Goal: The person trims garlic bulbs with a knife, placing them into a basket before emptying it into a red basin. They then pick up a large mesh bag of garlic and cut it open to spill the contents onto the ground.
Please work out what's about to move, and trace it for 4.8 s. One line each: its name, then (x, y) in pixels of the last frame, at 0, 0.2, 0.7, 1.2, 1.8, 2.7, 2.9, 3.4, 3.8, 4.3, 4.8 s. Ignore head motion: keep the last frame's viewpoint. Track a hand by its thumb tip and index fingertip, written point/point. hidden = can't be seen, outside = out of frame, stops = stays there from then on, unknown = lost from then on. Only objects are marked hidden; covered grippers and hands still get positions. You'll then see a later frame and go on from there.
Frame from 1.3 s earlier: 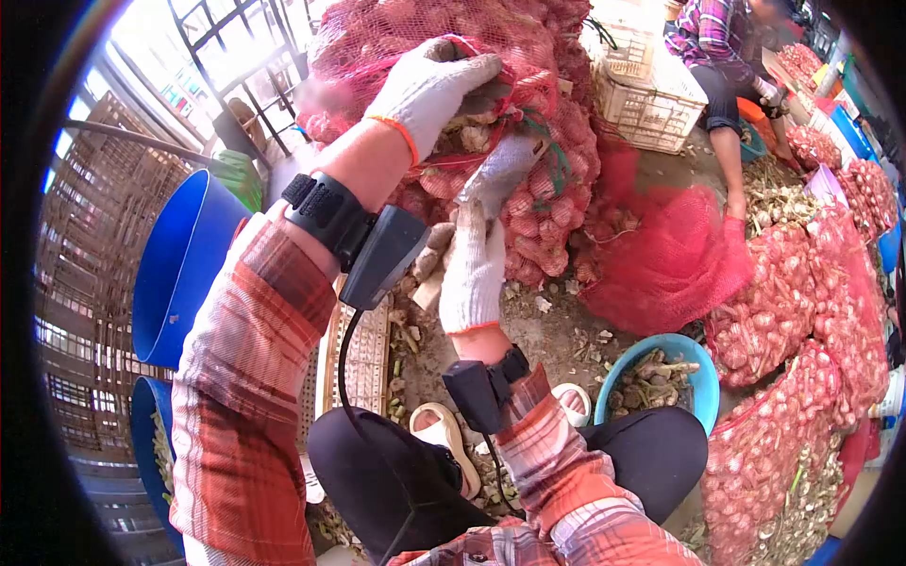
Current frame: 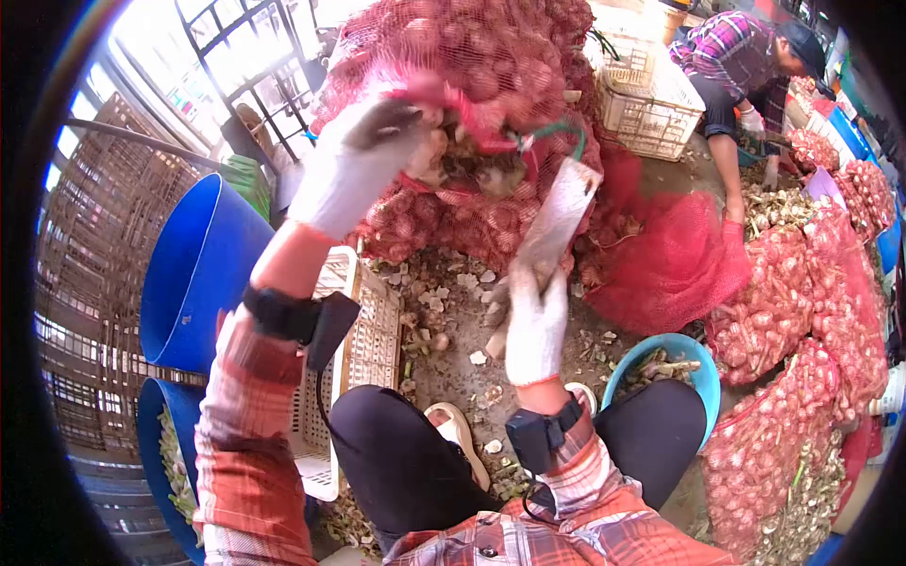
large red mesh bag of garlic: (453, 64) (452, 82) (481, 123) (484, 37) (463, 109) (446, 98) (446, 98) (443, 60) (412, 26) (380, 53) (389, 62)
wide-bladed knife with wooden handle: (552, 233) (666, 237) (762, 381) (697, 418) (674, 407) (667, 398) stops
left hand: (414, 127)/(422, 98) (418, 149)/(409, 133) (463, 157)/(468, 155) (421, 132)/(437, 101) (399, 197)/(407, 155) (391, 355)/(393, 334) (388, 352)/(387, 320) (390, 177)/(416, 133) (287, 94)/(294, 69) (318, 135)/(310, 113) (308, 104)/(328, 106)
right hand: (519, 264)/(523, 260) (637, 277)/(626, 276) (744, 394)/(745, 400) (695, 440)/(704, 435) (686, 429)/(684, 420) (676, 447)/(690, 440) (689, 407)/(698, 399) (562, 309)/(551, 256) (405, 129)/(413, 109) (403, 70)/(409, 60) (397, 68)/(413, 52)

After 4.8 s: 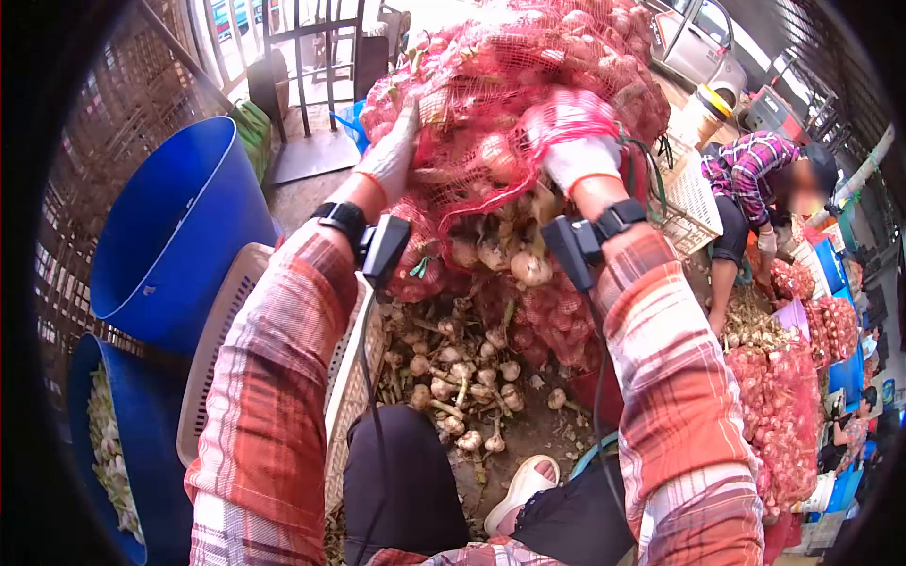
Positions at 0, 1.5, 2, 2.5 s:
large red mesh bag of garlic: (503, 99) (551, 140) (538, 253) (538, 253)
left hand: (402, 103)/(414, 112) (452, 149)/(427, 128) (454, 337)/(448, 320) (408, 425)/(403, 419)
right hand: (529, 121)/(549, 111) (581, 231)/(605, 197) (584, 373)/(573, 346) (661, 510)/(661, 511)

